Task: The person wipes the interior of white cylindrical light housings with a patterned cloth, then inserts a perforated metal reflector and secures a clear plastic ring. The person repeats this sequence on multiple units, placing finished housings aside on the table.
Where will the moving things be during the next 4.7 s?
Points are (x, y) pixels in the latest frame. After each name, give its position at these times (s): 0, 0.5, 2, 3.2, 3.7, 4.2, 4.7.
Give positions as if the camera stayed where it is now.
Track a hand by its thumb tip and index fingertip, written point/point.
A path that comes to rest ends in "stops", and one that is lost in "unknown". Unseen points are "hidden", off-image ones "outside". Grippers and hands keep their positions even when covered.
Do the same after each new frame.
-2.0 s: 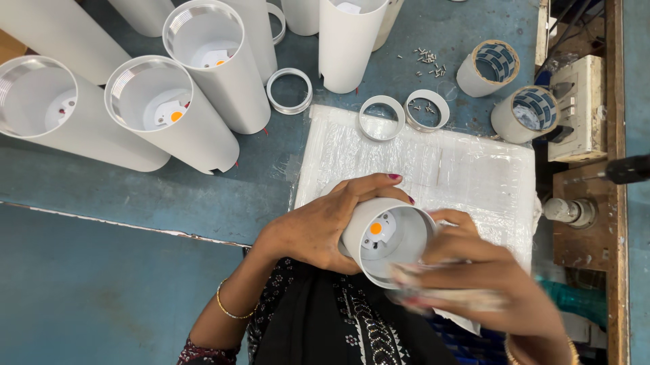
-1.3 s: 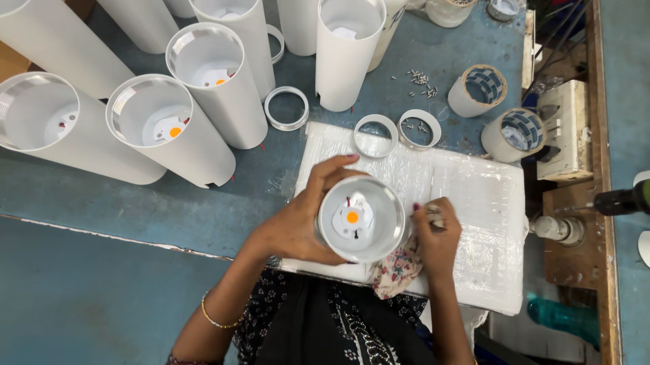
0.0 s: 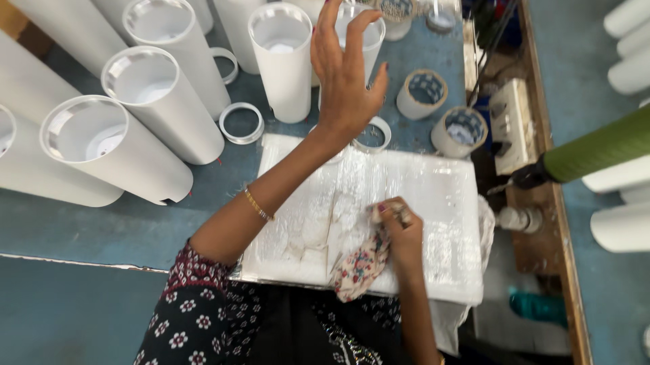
white cylindrical light housing: (355, 51) (341, 72) stops
white cylindrical light housing: (27, 86) (27, 86) (27, 86) (27, 86) (24, 58) (34, 58) (46, 3)
floral patterned cloth: (363, 264) (352, 269) (389, 126) (418, 16) (406, 18) (431, 76) (503, 248)
left hand: (383, 72)/(371, 26) (343, 228)/(350, 235) (363, 172)/(371, 190) (362, 153)/(369, 155) (34, 37)/outside (54, 21)/outside (90, 111)/(24, 64)
right hand: (383, 208)/(378, 211) (392, 228)/(365, 226) (406, 85)/(391, 84) outside outside (444, 43)/(440, 43) (527, 228)/(509, 214)

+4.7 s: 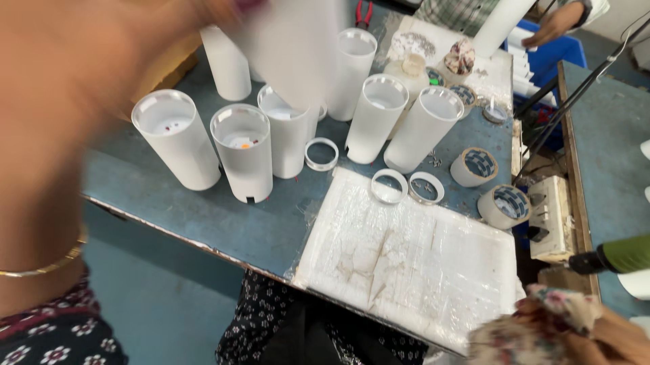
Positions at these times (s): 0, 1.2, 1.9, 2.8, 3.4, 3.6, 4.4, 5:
white cylindrical light housing: (289, 46) (405, 292) (402, 296) (410, 307) (412, 309) (410, 307) (415, 314) (414, 319)
floral patterned cloth: (533, 330) (425, 308) (402, 303) (405, 329) (424, 329) (421, 326) (418, 341) (425, 341)
left hand: (286, 112)/(264, 75) (391, 340)/(395, 244) (404, 312)/(420, 228) (420, 280)/(445, 225) (414, 288)/(451, 239) (412, 287)/(454, 237) (414, 293)/(454, 243) (418, 300)/(454, 249)
right hand: (560, 314)/(543, 296) (432, 326)/(419, 301) (410, 322)/(402, 304) outside/(413, 335) outside/(418, 326) outside/(414, 321) outside/(424, 341) outside/(425, 331)

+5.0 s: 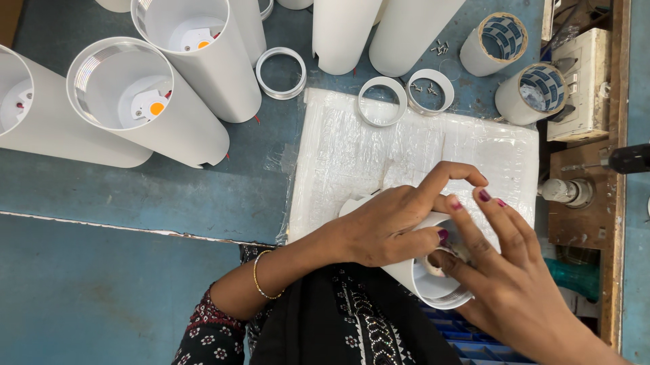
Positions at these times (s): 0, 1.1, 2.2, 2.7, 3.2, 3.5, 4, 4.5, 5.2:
white cylindrical light housing: (427, 259) (425, 253) (421, 256) (420, 250) (419, 230) (415, 222) (403, 242) (412, 219) (401, 242)
floral patterned cloth: (437, 264) (525, 283) (430, 267) (429, 267) (422, 230) (431, 242) (417, 252) (423, 266) (416, 257)
left hand: (430, 243)/(469, 175) (430, 238)/(468, 170) (431, 237)/(463, 170) (429, 232)/(459, 177) (415, 243)/(421, 175) (425, 262)/(401, 189) (369, 270)/(438, 206) (418, 260)/(417, 188) (377, 272)/(432, 185)
right hand: (446, 291)/(437, 255) (576, 294)/(526, 256) (450, 280)/(445, 272) (453, 283)/(450, 277) (463, 260)/(421, 233) (457, 249)/(427, 234) (446, 271)/(405, 246) (438, 248)/(412, 227) (441, 277)/(418, 258)

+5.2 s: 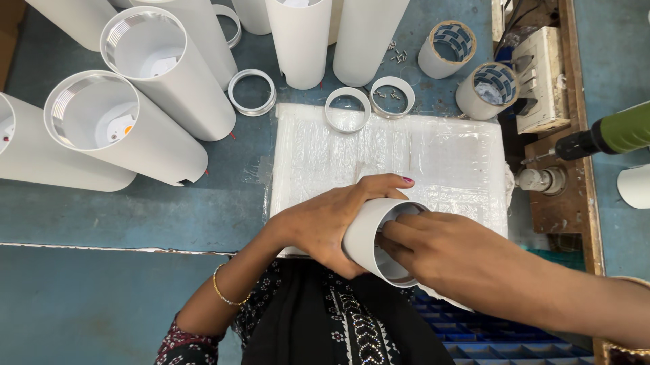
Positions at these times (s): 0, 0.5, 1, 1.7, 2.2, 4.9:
white cylindrical light housing: (382, 240) (377, 226) (367, 212) (347, 210) (340, 207) (358, 238)
floral patterned cloth: (398, 253) (399, 240) (396, 266) (449, 147) (449, 40) (453, 42)
left hand: (363, 273)/(403, 182) (354, 264)/(388, 167) (344, 256)/(354, 163) (327, 255)/(328, 168) (325, 253)/(322, 163) unknown
right hand: (423, 271)/(400, 254) (450, 271)/(427, 247) (411, 227)/(411, 200) (472, 138)/(466, 136) (457, 35)/(464, 26) (362, 267)/(364, 224)

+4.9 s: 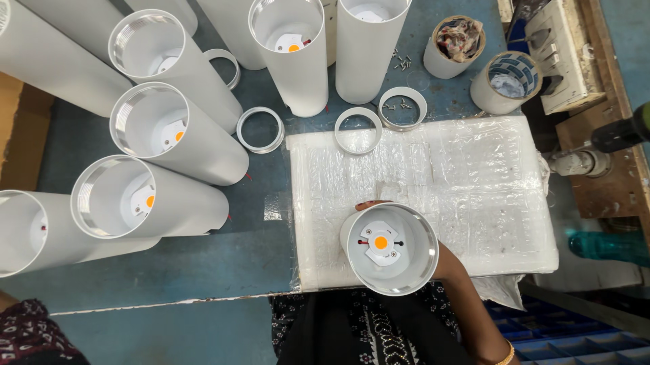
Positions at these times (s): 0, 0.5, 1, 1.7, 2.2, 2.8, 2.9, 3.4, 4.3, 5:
white cylindrical light housing: (388, 246) (388, 243) (393, 220) (410, 227) (418, 229) (421, 224) (419, 224) (416, 223) (416, 228) (410, 213)
dimpled metal reflector: hidden (76, 309) (397, 225) (412, 225) (421, 234) (423, 227) (423, 225) (419, 226) (421, 228) (424, 207)
right hand: (397, 276)/(392, 231) (397, 273)/(388, 231) (380, 254)/(372, 218) (472, 242)/(456, 185) (441, 262)/(407, 222) (440, 274)/(414, 214) (442, 272)/(419, 211) (445, 255)/(397, 195) (439, 269)/(411, 206) (411, 125)/(396, 70)

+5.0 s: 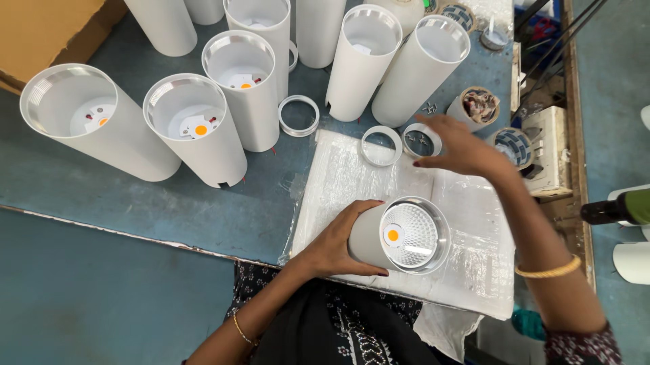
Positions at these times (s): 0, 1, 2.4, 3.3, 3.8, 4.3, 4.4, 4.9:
dimpled metal reflector: (408, 235) (416, 244) (422, 239) (422, 236) stops
white ring with clear cover: (421, 142) (423, 240) (432, 239) (432, 236) (433, 241) stops
right hand: (415, 164)/(416, 114) (443, 289)/(400, 203) (434, 288)/(414, 193) (420, 278)/(426, 194) (441, 286)/(422, 204) (428, 286)/(432, 199) (432, 291)/(425, 202) (420, 272)/(453, 204)

